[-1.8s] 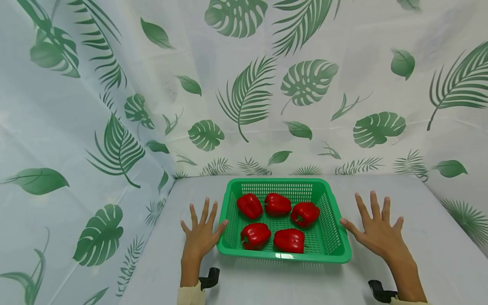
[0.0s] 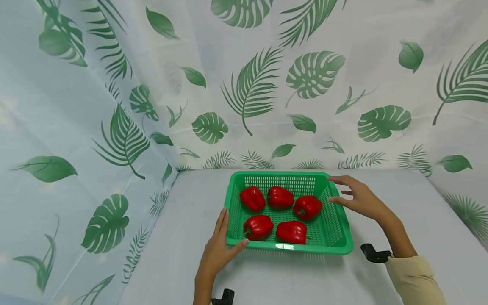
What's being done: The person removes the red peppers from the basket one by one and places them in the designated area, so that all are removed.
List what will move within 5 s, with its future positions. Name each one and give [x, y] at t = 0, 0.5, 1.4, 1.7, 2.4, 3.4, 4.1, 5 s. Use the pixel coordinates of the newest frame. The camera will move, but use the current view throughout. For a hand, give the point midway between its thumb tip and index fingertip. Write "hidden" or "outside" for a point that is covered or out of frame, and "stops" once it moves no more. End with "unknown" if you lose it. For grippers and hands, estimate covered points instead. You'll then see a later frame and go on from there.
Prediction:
red bell pepper: [307, 208] [307, 208] [307, 208] [307, 208] [308, 208] [308, 209] [310, 203] [310, 187]
right hand: [336, 189] [316, 191] [310, 199] [310, 202] [310, 205] [311, 206] [312, 200] [314, 185]

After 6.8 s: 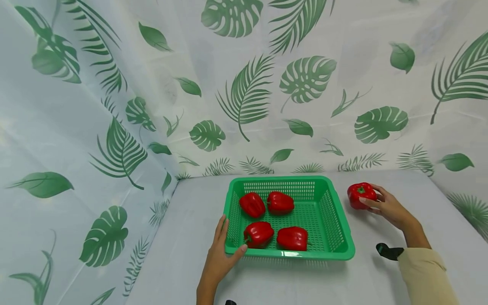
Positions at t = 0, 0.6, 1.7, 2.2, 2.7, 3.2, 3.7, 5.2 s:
right hand: [371, 191] [372, 192] [372, 192] [374, 192] [383, 187] [389, 174] [376, 165] [302, 179]

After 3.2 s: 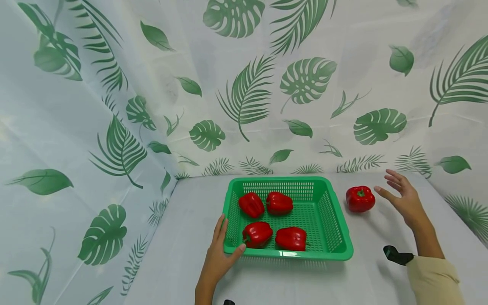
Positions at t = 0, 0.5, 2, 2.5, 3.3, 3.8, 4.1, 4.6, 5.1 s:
right hand: [387, 176] [375, 166] [301, 179] [293, 187] [289, 198] [289, 200] [289, 200] [288, 202] [289, 204]

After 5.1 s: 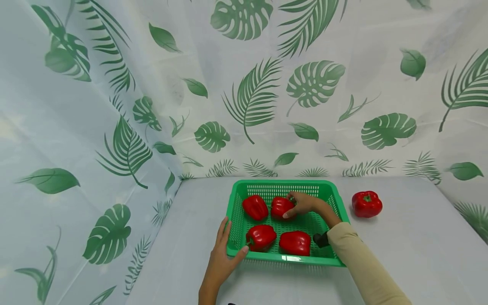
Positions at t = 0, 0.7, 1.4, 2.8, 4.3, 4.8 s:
red bell pepper: [284, 208] [287, 207] [291, 205] [306, 185] [403, 181] [405, 202]
right hand: [294, 208] [296, 207] [299, 202] [314, 182] [416, 175] [417, 194]

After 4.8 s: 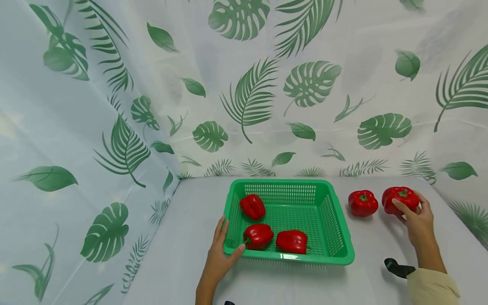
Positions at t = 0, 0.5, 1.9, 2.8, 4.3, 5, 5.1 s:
red bell pepper: [400, 201] [393, 204] stops
right hand: [413, 193] [405, 196] [403, 198] [421, 200] [329, 191] [299, 211] [297, 215]

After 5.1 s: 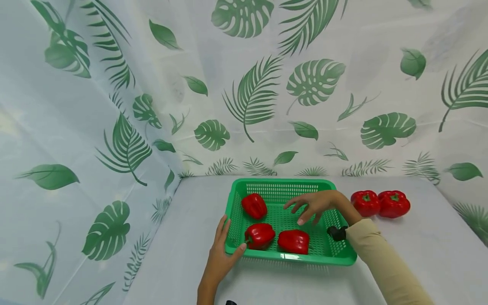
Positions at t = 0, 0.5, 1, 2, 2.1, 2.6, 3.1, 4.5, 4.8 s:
red bell pepper: [294, 241] [294, 241] [294, 242] [295, 238] [295, 237] [295, 226] [295, 211] [326, 184] [338, 183]
right hand: [299, 215] [293, 229] [294, 238] [299, 233] [299, 231] [299, 223] [298, 209] [332, 177] [342, 175]

